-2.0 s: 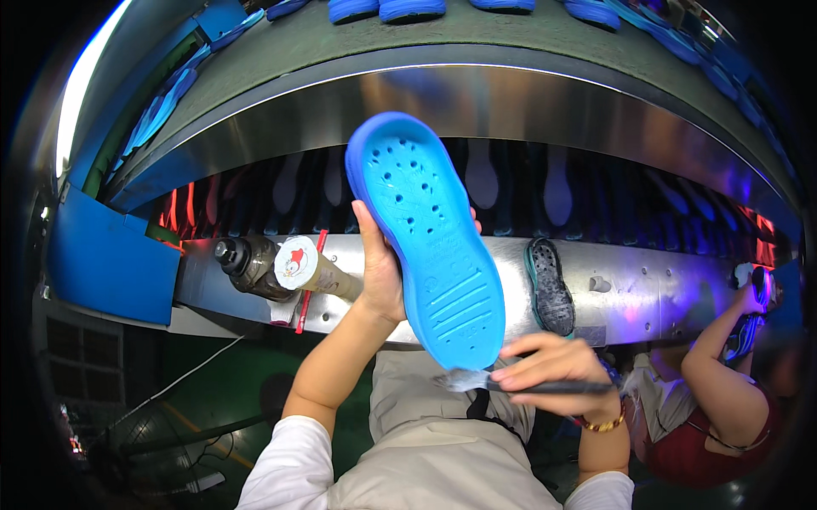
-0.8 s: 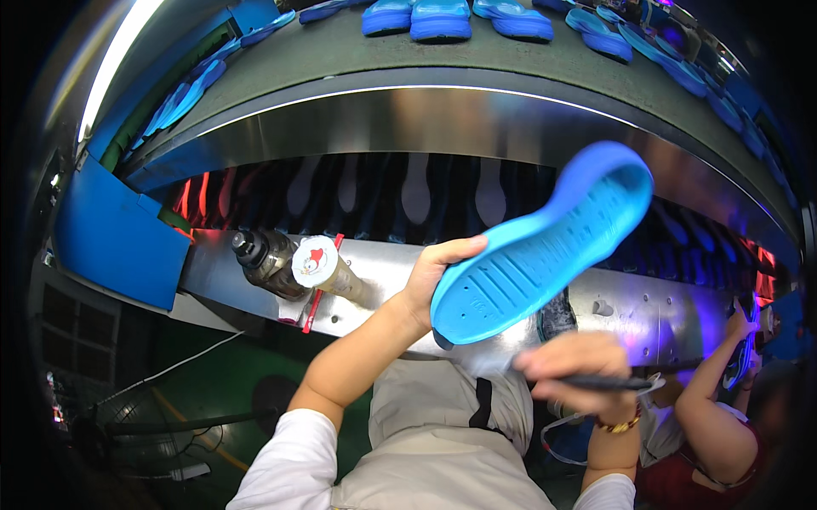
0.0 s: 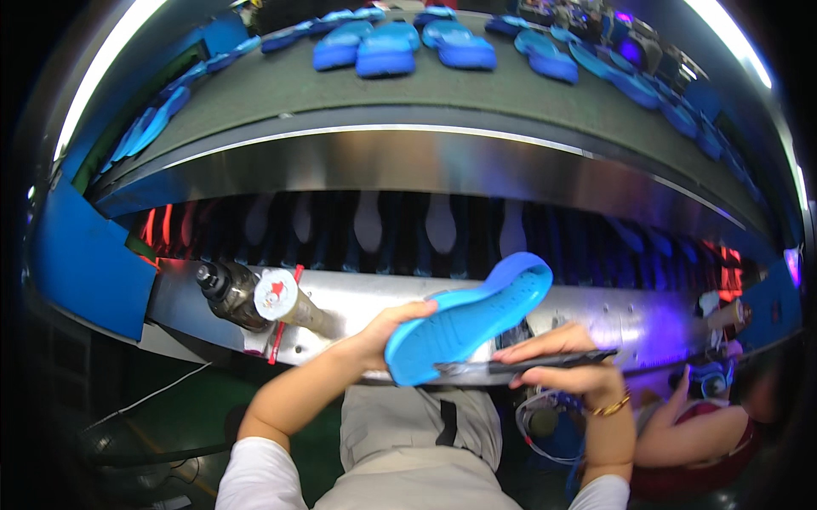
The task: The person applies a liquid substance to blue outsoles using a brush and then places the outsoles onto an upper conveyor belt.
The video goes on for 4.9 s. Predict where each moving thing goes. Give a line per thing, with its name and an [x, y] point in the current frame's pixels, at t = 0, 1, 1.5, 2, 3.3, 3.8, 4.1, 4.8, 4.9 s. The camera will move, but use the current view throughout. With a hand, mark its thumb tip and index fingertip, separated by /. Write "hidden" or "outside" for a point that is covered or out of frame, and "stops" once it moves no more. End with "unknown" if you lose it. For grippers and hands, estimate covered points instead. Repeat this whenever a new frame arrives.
black-handled brush: [523, 365] [544, 349] [548, 352] [552, 352] [552, 333] [507, 331] [504, 329] [478, 387] [488, 381]
blue outsole: [470, 319] [188, 100] stops
blue outsole: [341, 46] [341, 46] [348, 30] [484, 33] [470, 324] [462, 344] [456, 335] [429, 308] [432, 317]
blue outsole: [388, 50] [388, 50] [399, 36] [531, 60] [524, 65] stops
blue outsole: [460, 45] [460, 45] [460, 45] [585, 82] stops
blue outsole: [546, 56] [546, 56] [546, 56] [624, 86] stops
left hand: [438, 302]/[465, 314] [231, 71]/[260, 66] [395, 56]/[360, 52] [532, 83]/[507, 69] [427, 300]/[484, 313] [427, 308]/[474, 315] [410, 304]/[462, 309] [384, 283]/[448, 291] [387, 284]/[453, 296]
right hand: [525, 368]/[510, 351] [553, 348]/[541, 335] [551, 349]/[541, 339] [554, 351]/[546, 343] [548, 339]/[547, 319] [497, 332]/[489, 318] [493, 327]/[486, 314] [458, 379]/[457, 364] [473, 385]/[468, 370]

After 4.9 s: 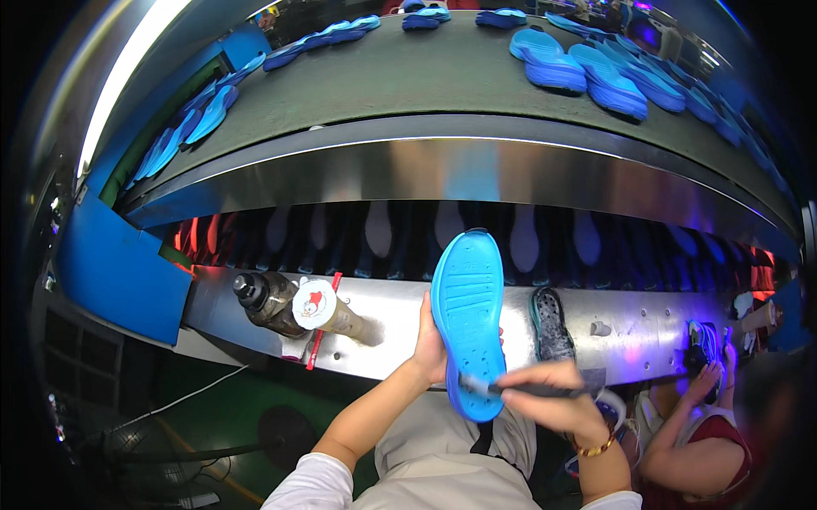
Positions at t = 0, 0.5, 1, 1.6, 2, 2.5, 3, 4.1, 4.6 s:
black-handled brush: [526, 389] [533, 351] [538, 376] [542, 371] [552, 416] [573, 407] [541, 364] [538, 404] [542, 381]
blue outsole: [470, 325] [495, 334] [445, 284] [509, 253] [542, 331] [495, 364] [474, 336] [442, 272] [481, 238]
left hand: [423, 293]/[491, 303] [443, 295]/[517, 303] [381, 282]/[472, 258] [420, 311]/[491, 285] [483, 321]/[515, 332] [465, 342]/[489, 352] [424, 293]/[487, 292] [378, 242]/[470, 233] [434, 283]/[488, 264]
right hand: [510, 394]/[506, 378] [530, 350]/[524, 333] [530, 383]/[527, 366] [530, 387]/[527, 364] [535, 421]/[524, 405] [556, 411]/[544, 398] [532, 372]/[529, 351] [524, 406]/[518, 388] [529, 388]/[527, 369]

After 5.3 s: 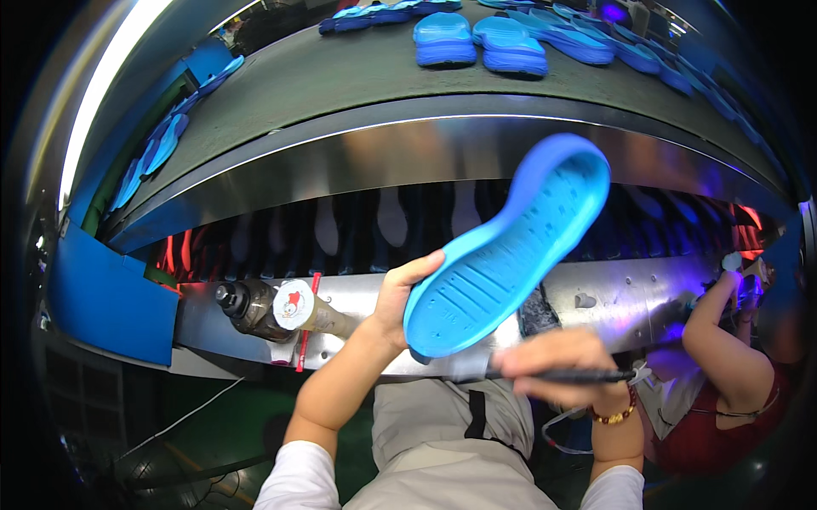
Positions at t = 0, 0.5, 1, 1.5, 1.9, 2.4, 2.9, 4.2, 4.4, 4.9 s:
black-handled brush: [536, 372] [560, 350] [548, 340] [507, 325] [556, 316] [560, 316] [556, 316] [512, 302] [484, 349] [510, 372]
blue outsole: [511, 249] [501, 323] [483, 304] [451, 304] [217, 192] [180, 134] stops
blue outsole: [444, 40] [444, 40] [444, 40] [444, 40] [444, 40] [384, 40] [326, 131] [451, 324] [450, 317] [402, 287]
left hand: [436, 252]/[484, 260] [480, 297]/[488, 314] [440, 288]/[463, 296] [407, 310]/[436, 310] [163, 256]/[190, 218] [405, 54]/[388, 43] [258, 230]/[274, 199] [399, 295]/[473, 299] [397, 290]/[461, 283] [339, 293]/[421, 257]
right hand: [504, 399]/[494, 387] [547, 366]/[525, 358] [534, 353]/[518, 330] [500, 320]/[496, 311] [569, 313]/[559, 302] [559, 314]/[554, 298] [550, 316]/[548, 303] [496, 311]/[490, 294] [470, 347]/[460, 330] [490, 374]/[480, 358]

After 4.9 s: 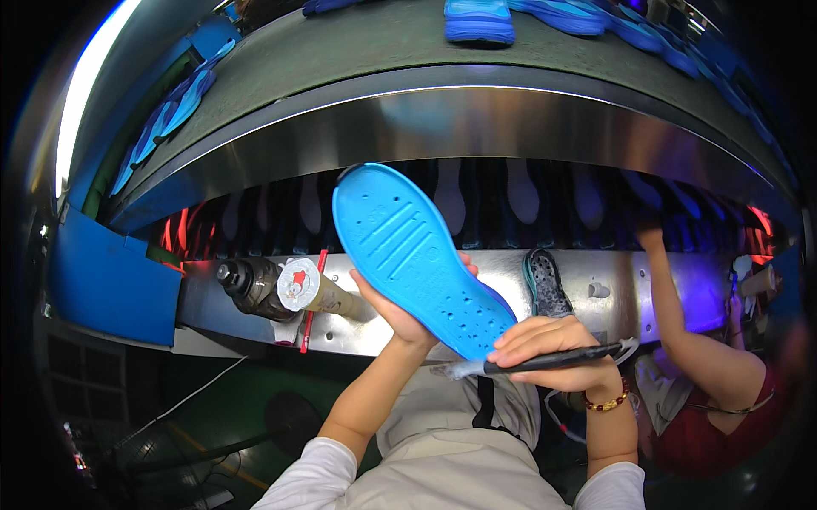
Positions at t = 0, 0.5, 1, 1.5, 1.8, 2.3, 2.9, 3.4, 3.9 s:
black-handled brush: [534, 362] [539, 364] [532, 358] [568, 379] [564, 352] [532, 313] [526, 374] [516, 346] [513, 373]
blue outsole: [421, 264] [403, 243] [504, 228] [498, 330] [483, 322] [469, 306] [426, 285] [472, 237] [483, 223]
left hand: [350, 268]/[441, 233] [322, 250]/[420, 207] [413, 271]/[470, 259] [469, 309]/[489, 319] [436, 303]/[460, 313] [412, 263]/[481, 265] [363, 253]/[440, 237] [396, 289]/[451, 258] [394, 267]/[452, 246]
right hand: [512, 363]/[503, 345] [521, 369]/[512, 352] [514, 373]/[505, 354] [549, 386]/[531, 377] [550, 372]/[539, 359] [516, 328]/[511, 311] [504, 388]/[495, 372] [522, 357]/[516, 335] [508, 374]/[499, 352]

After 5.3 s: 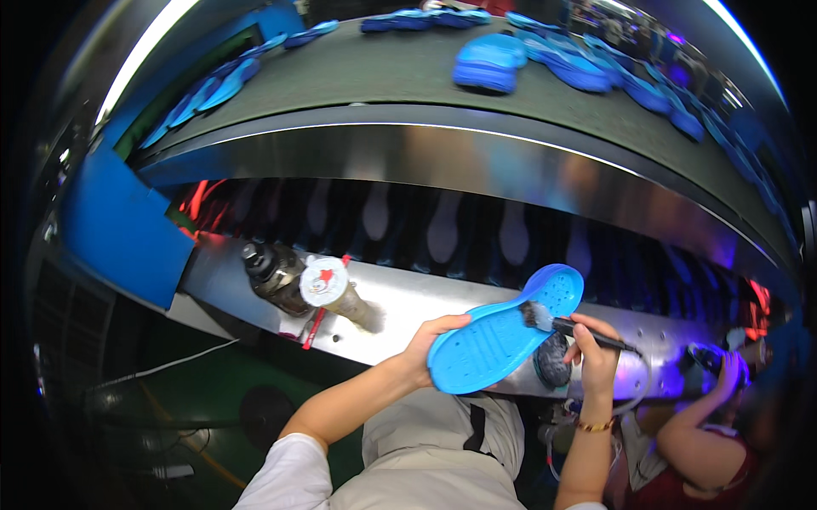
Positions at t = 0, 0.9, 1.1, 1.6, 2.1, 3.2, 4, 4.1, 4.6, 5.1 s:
black-handled brush: [572, 329] [583, 355] [591, 362] [558, 349] [502, 374] [556, 372] [555, 407] [569, 387] [586, 376] [562, 346]
blue outsole: [507, 331] [260, 74] stops
blue outsole: [489, 62] [484, 57] [476, 78] [441, 318] [470, 316] [460, 274] [550, 330] [534, 352] [508, 350] [498, 331]
left hand: [469, 316]/[502, 325] [454, 56]/[446, 51] [470, 95]/[453, 85] [406, 309]/[469, 310] [434, 295]/[491, 304] [388, 264]/[489, 255] [502, 309]/[524, 323] [508, 327]/[521, 345] [474, 312]/[489, 328] [451, 276]/[521, 290]
right hand: [579, 328]/[574, 315] [582, 355]/[584, 338] [587, 361]/[591, 345] [562, 356]/[558, 337] [492, 365]/[494, 354] [542, 387]/[542, 368] [538, 419]/[530, 408] [556, 409]/[549, 395] [571, 398]/[567, 384] [544, 357]/[544, 341]

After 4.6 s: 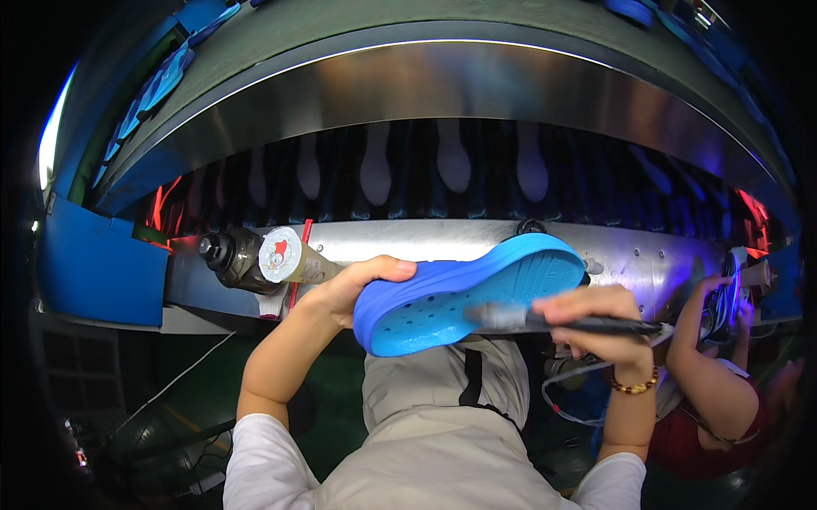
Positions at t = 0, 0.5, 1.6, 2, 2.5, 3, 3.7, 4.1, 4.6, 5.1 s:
black-handled brush: [564, 321] [533, 284] [510, 328] [537, 316] [529, 339] [565, 332] [535, 335] [559, 279] [542, 294] [534, 294]
blue outsole: [468, 297] [463, 273] [466, 194] [479, 173] [519, 253] [488, 305] [477, 261] [205, 38] [216, 45] [216, 45]
left hand: [410, 263]/[443, 274] [395, 221]/[480, 222] [371, 248]/[440, 214] [377, 215]/[448, 198] [451, 227]/[491, 241] [479, 273]/[485, 297] [410, 252]/[442, 254] [150, 133]/[197, 82] [297, 316]/[283, 303] [306, 318]/[295, 308]
right hand: [549, 349]/[541, 334] [513, 300]/[510, 281] [514, 343]/[510, 320] [518, 354]/[515, 328] [520, 359]/[509, 344] [553, 349]/[538, 336] [534, 333]/[529, 314] [567, 278]/[565, 280] [555, 288]/[539, 284] [541, 281]/[518, 273]

